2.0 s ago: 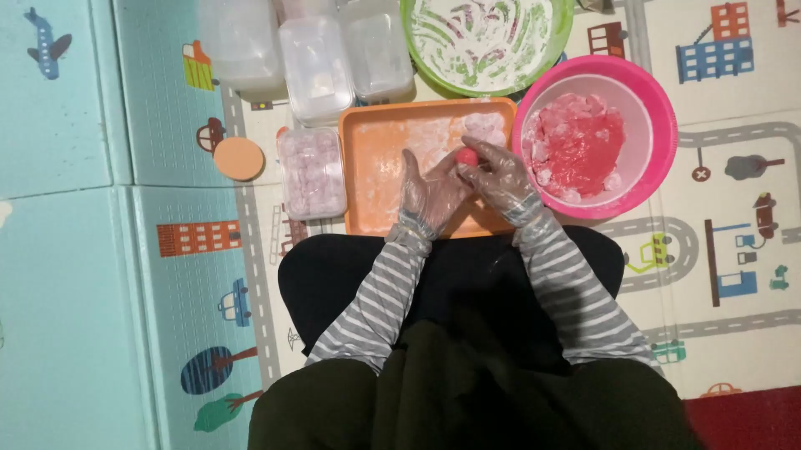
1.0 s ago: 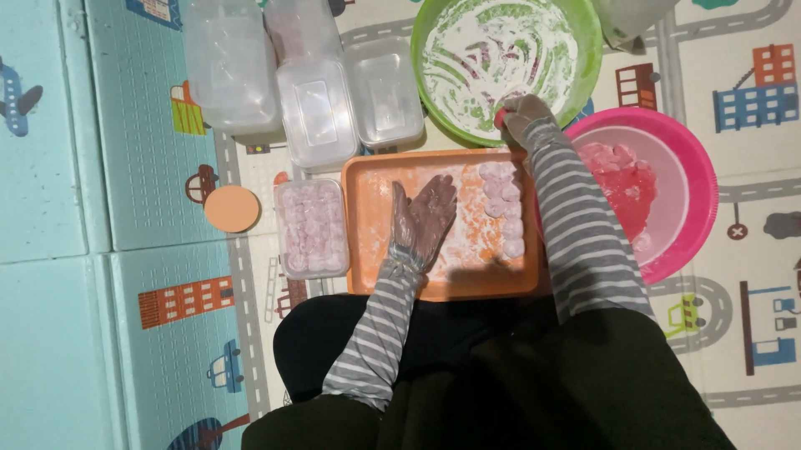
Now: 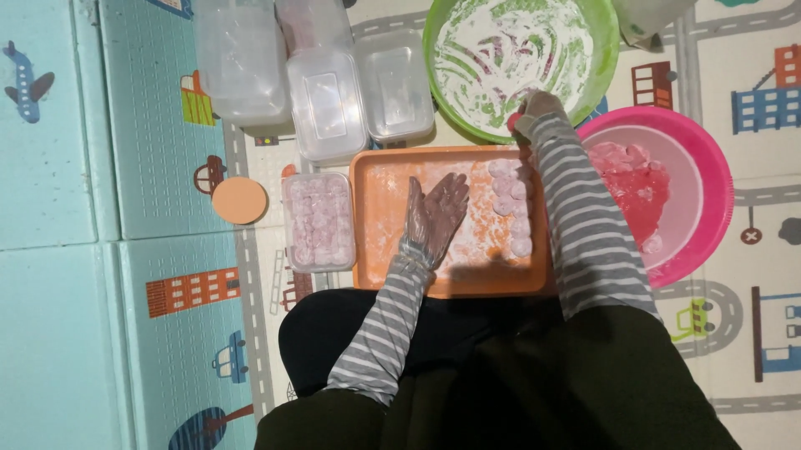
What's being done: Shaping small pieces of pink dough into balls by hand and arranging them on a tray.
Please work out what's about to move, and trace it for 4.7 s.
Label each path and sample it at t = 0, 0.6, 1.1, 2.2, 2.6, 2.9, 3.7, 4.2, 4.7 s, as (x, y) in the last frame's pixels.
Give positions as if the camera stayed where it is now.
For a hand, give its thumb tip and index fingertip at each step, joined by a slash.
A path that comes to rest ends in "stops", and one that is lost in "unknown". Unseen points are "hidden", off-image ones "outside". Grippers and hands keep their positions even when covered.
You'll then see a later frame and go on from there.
small pink dough ball: (514, 121) (509, 110) (509, 110) hidden hidden (509, 114) (508, 109) (498, 106) (504, 113)
left hand: (407, 178)/(451, 175) (470, 107)/(475, 98) (477, 45)/(481, 25) (518, 106)/(516, 105) (522, 112)/(516, 106) (502, 105)/(505, 103) (511, 119)/(512, 102) (495, 119)/(499, 101) (504, 116)/(498, 112)
right hand: (520, 129)/(521, 122) (577, 96)/(575, 90) (593, 80)/(590, 73) (563, 103)/(564, 91) (564, 105)/(565, 90) (564, 103)/(566, 90) (567, 103)/(569, 88) (573, 96)/(574, 86) (574, 95)/(576, 87)

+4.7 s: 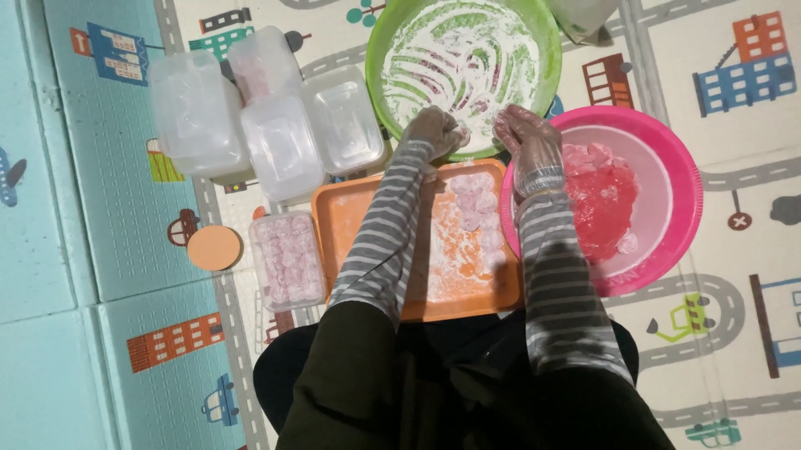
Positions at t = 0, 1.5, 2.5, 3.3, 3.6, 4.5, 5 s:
small pink dough ball: (461, 135) (470, 125) (442, 134) hidden hidden (473, 131) (475, 130)
left hand: (458, 139)/(454, 135) (468, 116)/(468, 111) (432, 121)/(429, 120) (443, 127)/(446, 120) (452, 123)/(455, 113) (461, 122)/(459, 116) (483, 141)/(476, 130)

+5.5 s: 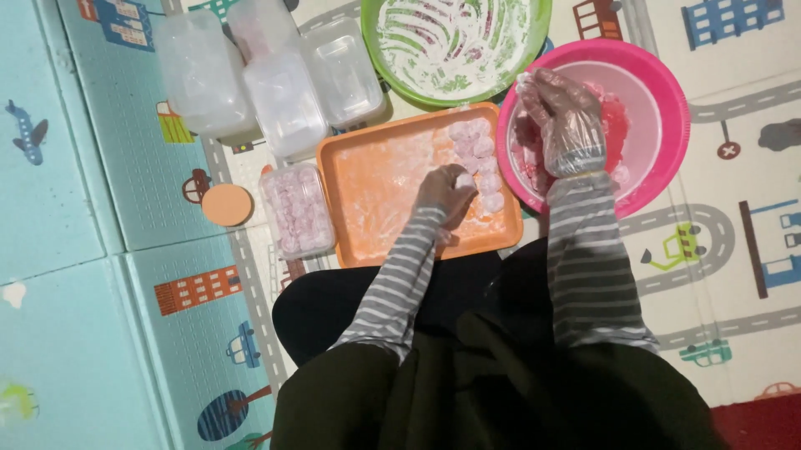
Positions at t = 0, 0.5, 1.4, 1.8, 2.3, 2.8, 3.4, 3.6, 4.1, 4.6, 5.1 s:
left hand: (474, 188)/(466, 171) (484, 192)/(466, 184) (477, 196)/(464, 192) (474, 191)/(465, 189) (509, 195)/(499, 185) (552, 186)/(543, 172) (573, 189)/(568, 146) (569, 181)/(566, 151) (559, 182)/(556, 155) (571, 186)/(566, 154) (576, 180)/(564, 155)
right hand: (551, 113)/(546, 79) (567, 118)/(568, 97) (543, 175)/(541, 161) (569, 166)/(569, 152) (561, 169)/(571, 154) (562, 169)/(557, 164) (562, 167)/(569, 156) (570, 173)/(566, 161) (563, 185)/(564, 175) (567, 172)/(571, 165) (601, 172)/(601, 164)

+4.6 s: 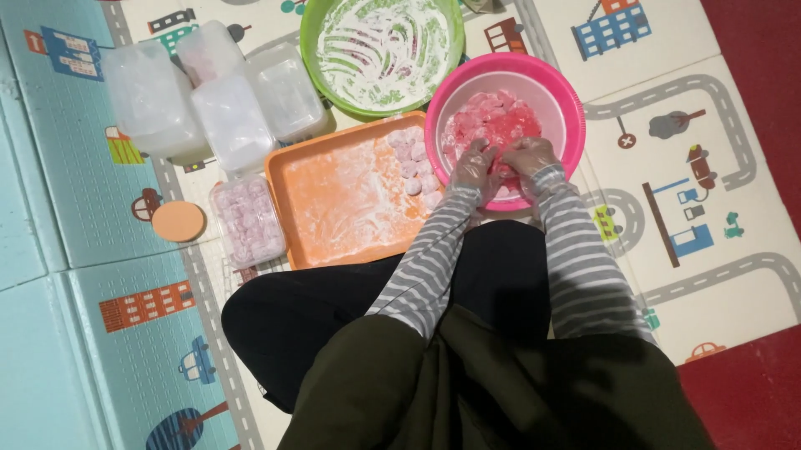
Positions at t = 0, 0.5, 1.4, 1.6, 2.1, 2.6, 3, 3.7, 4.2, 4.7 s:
stretchy pink dough piece: hidden hidden hidden hidden (526, 169) (480, 166) (406, 206) (383, 234) (388, 221) (373, 224)
left hand: (503, 176)/(496, 149) (506, 170)/(494, 149) (497, 174)/(492, 150) (498, 172)/(492, 149) (499, 176)/(491, 150) (472, 170)/(461, 146) (401, 198)/(403, 192) (378, 236)/(369, 228) (366, 224)/(358, 220) (367, 216)/(364, 209)
right hand: (494, 160)/(497, 154) (517, 154)/(517, 148) (516, 160)/(512, 157) (525, 162)/(521, 156) (525, 165)/(524, 153) (487, 159)/(483, 149) (409, 210)/(411, 183) (389, 232)/(390, 214) (406, 216)/(408, 199) (371, 230)/(371, 208)

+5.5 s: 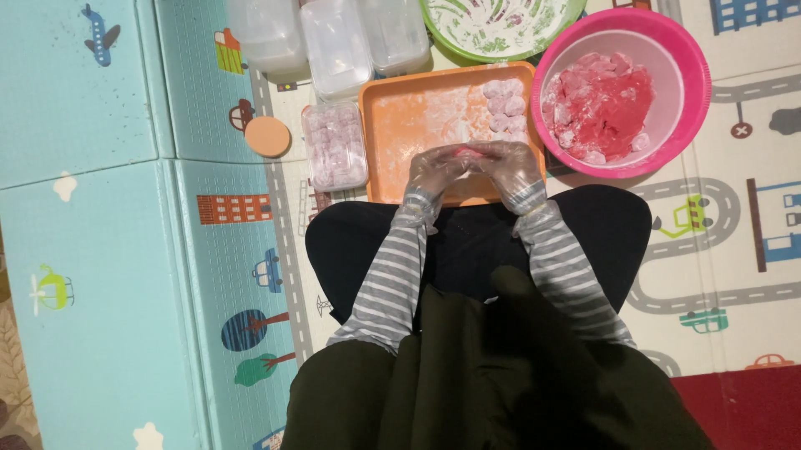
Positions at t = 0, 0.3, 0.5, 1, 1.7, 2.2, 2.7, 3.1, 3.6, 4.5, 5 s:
left hand: (471, 162)/(462, 145) (467, 157)/(456, 143) (464, 157)/(454, 145) (455, 161)/(448, 146) (469, 150)/(456, 134) (468, 164)/(466, 148) (464, 156)/(459, 145) (459, 152)/(457, 148) (461, 147)/(463, 144) (469, 160)/(461, 151) (468, 148)/(468, 147)
right hand: (468, 165)/(466, 141) (479, 150)/(490, 135) (489, 148)/(497, 134) (498, 147)/(506, 133) (477, 168)/(485, 122) (453, 171)/(462, 145) (498, 158)/(505, 136) (508, 156)/(514, 135) (476, 171)/(477, 134) (498, 157)/(502, 134) (496, 173)/(493, 144)

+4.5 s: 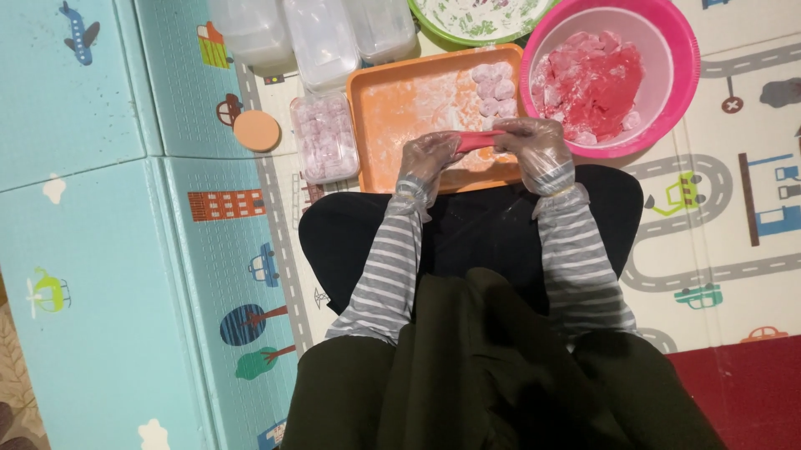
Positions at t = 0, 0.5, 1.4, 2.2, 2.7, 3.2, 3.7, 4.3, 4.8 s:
stretchy pink dough piece: (476, 140) (470, 140) (459, 139) (469, 134) (477, 133) (480, 136) (475, 142) (475, 153) (480, 151)
left hand: (460, 143)/(452, 135) (458, 131)/(458, 130) (447, 131)/(446, 132) (457, 127)/(454, 128) (466, 130)/(465, 129) (467, 132)/(463, 127) (466, 143)/(457, 130) (468, 155)/(460, 142) (459, 160)/(454, 145)
right hand: (488, 138)/(492, 115) (487, 155)/(483, 125) (570, 117)/(568, 109) (604, 95)/(604, 91) (569, 70)/(572, 66) (487, 138)/(491, 118) (482, 153)/(494, 108) (471, 161)/(473, 142) (498, 146)/(501, 130)

